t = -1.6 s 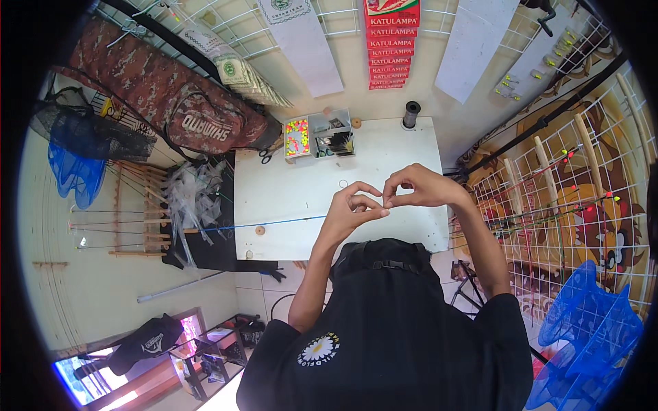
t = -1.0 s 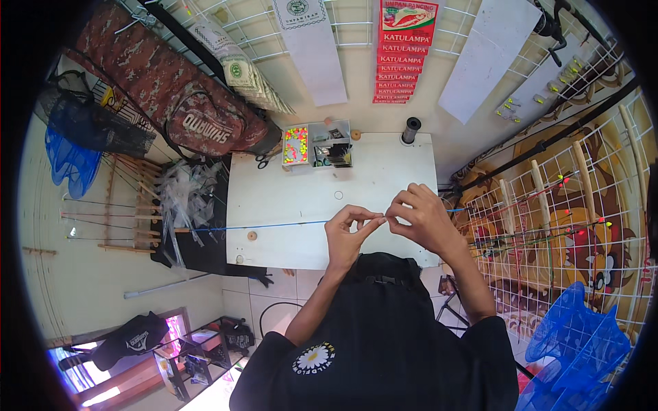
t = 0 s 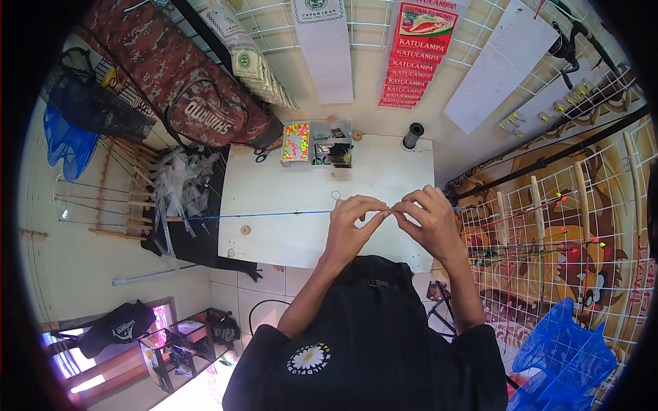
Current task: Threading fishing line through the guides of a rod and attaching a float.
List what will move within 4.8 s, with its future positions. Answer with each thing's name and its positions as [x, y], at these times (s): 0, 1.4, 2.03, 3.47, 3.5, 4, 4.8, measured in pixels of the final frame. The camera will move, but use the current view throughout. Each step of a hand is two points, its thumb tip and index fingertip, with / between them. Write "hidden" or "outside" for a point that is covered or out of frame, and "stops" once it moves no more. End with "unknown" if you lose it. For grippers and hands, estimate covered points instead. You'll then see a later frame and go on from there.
blue fishing rod with wooden handle: [319, 212] [315, 216] [314, 218] [313, 225] [313, 225] [314, 217] [314, 213]
left hand: [388, 216]/[387, 210] [386, 223]/[377, 216] [380, 223]/[377, 219] [384, 215]/[381, 215] [383, 214]/[380, 215] [380, 212]/[377, 213] [374, 213]/[368, 209]
right hand: [399, 214]/[400, 209] [398, 224]/[397, 218] [395, 228]/[397, 222] [399, 219]/[398, 213] [400, 219]/[397, 213] [401, 218]/[400, 213] [419, 217]/[421, 212]

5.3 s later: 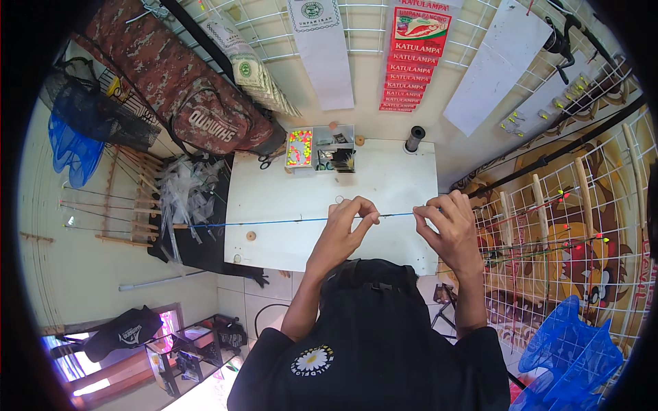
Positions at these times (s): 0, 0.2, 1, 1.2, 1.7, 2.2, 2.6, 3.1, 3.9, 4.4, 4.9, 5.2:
blue fishing rod with wooden handle: [319, 219] [322, 219] [354, 213] [352, 223] [335, 221] [324, 213] [323, 178] [320, 165] [221, 96] [205, 86] [162, 84] [194, 43]
left hand: [377, 218]/[372, 215] [379, 223]/[373, 215] [348, 209]/[340, 209] [334, 206]/[325, 209] [285, 211]/[280, 218] [277, 222]/[273, 229] [270, 211]/[264, 215] [270, 231]/[268, 228] [221, 176]/[206, 147] [194, 186]/[201, 178] [177, 179]/[184, 165] [190, 166]/[204, 147]
right hand: [422, 217]/[423, 212] [426, 215]/[427, 207] [440, 219]/[446, 208] [408, 215]/[409, 197] [388, 218]/[380, 207] [393, 192]/[383, 187] [416, 136]/[402, 130] [458, 92]/[440, 80] outside [180, 47]/[187, 42] outside [195, 5]/outside

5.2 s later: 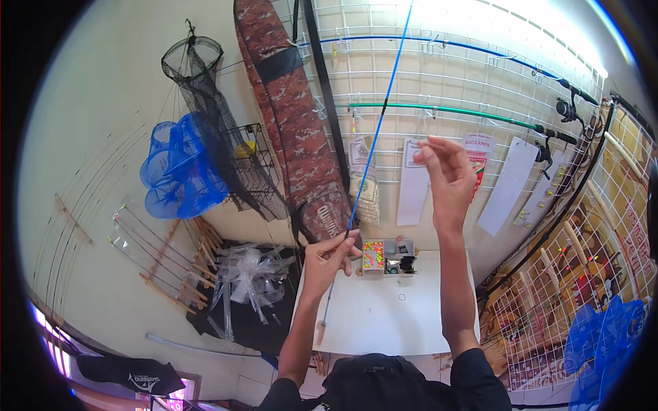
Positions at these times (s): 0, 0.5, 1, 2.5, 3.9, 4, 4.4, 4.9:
blue fishing rod with wooden handle: [369, 159] [416, 149] [409, 142] [392, 141] [402, 209] [399, 208] [392, 201] [396, 203]
left hand: [350, 240]/[355, 231] [402, 227]/[407, 221] [401, 211]/[408, 210] [382, 218]/[383, 216] [377, 273]/[377, 265] [376, 275]/[377, 267] [376, 277]/[376, 274] [373, 282]/[373, 282]
right hand: [425, 152]/[428, 138] [414, 170]/[414, 164] [412, 175]/[412, 170] [391, 204]/[392, 199] [386, 268]/[387, 263] [385, 273]/[386, 267] [378, 280]/[380, 274] [378, 288]/[381, 283]

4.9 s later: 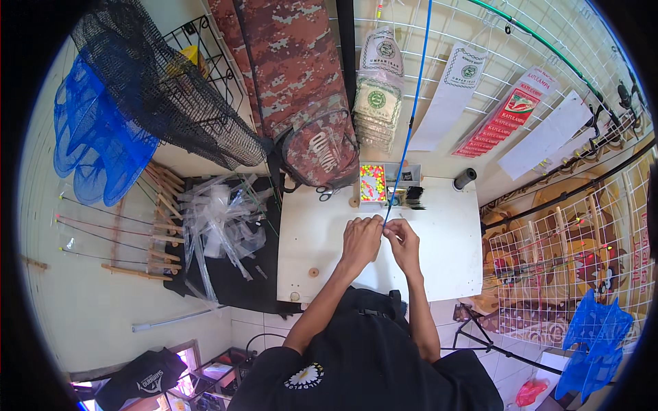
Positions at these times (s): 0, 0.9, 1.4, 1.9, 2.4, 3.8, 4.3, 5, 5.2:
small wooden line spool: [314, 272] [314, 272] [314, 272] [314, 272] [314, 272] [330, 247] [309, 244] [347, 259] [356, 254]
left hand: [379, 225]/[378, 224] [372, 236]/[374, 233] [351, 256]/[351, 261] [339, 262]/[335, 264] [299, 252]/[295, 243] [336, 260]/[328, 238] [317, 255]/[305, 234] [344, 266]/[339, 254] [354, 265]/[350, 248]
right hand: [384, 231]/[387, 225] [384, 235]/[385, 225] [386, 233]/[386, 228] [388, 229]/[387, 224] [384, 229]/[385, 225] [384, 256]/[383, 263] [475, 232]/[468, 235] [358, 265]/[354, 255] [359, 265]/[356, 256]

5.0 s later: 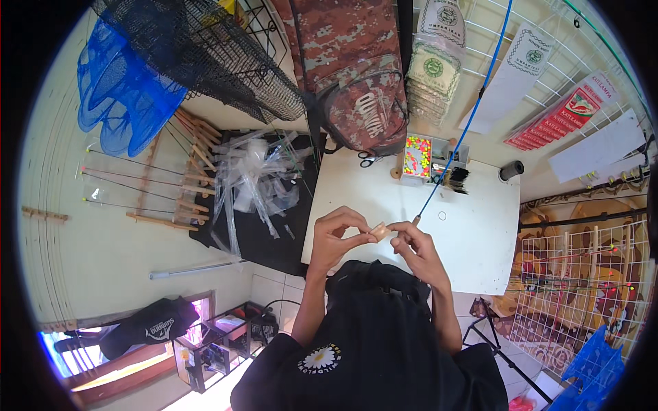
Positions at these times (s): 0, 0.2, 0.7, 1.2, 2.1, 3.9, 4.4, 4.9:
small wooden line spool: [379, 232] [390, 229] [379, 224] [369, 221] [388, 239] [389, 230] [376, 223] [371, 228]
left hand: [375, 239]/[371, 225] [385, 239]/[384, 221] [380, 242]/[378, 217] [374, 239]/[368, 214] [386, 252]/[386, 230] [389, 246]/[387, 223] [380, 241]/[374, 217] [375, 249]/[368, 223]
right hand: [389, 240]/[387, 229] [390, 240]/[389, 230] [413, 245]/[411, 246] [511, 225]/[508, 226] [395, 249]/[397, 235] [409, 234]/[408, 209] [461, 228]/[456, 237] [507, 220]/[499, 221]

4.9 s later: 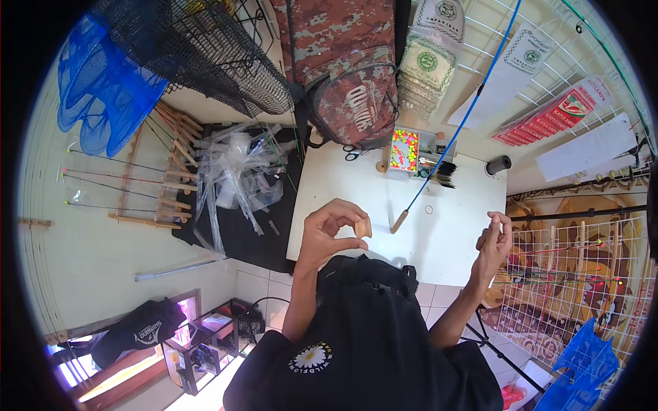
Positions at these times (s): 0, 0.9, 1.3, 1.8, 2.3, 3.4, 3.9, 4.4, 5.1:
small wooden line spool: [363, 227] [352, 220] [355, 221] [369, 226] [366, 220] [370, 222] [374, 224] [380, 231] [379, 228]
left hand: [366, 247]/[359, 221] [358, 237]/[347, 212] [360, 239]/[350, 213] [373, 244]/[363, 221] [373, 238]/[358, 216] [374, 236]/[361, 212] [377, 240]/[365, 215] [379, 245]/[370, 222] [375, 225]/[375, 220]
right hand: [497, 217]/[489, 218] [536, 248]/[536, 248] [523, 247]/[524, 245] [398, 229]/[393, 207] [381, 239]/[379, 216] [385, 239]/[389, 225] [386, 240]/[387, 234] [386, 237]/[387, 207] [391, 232]/[384, 220]

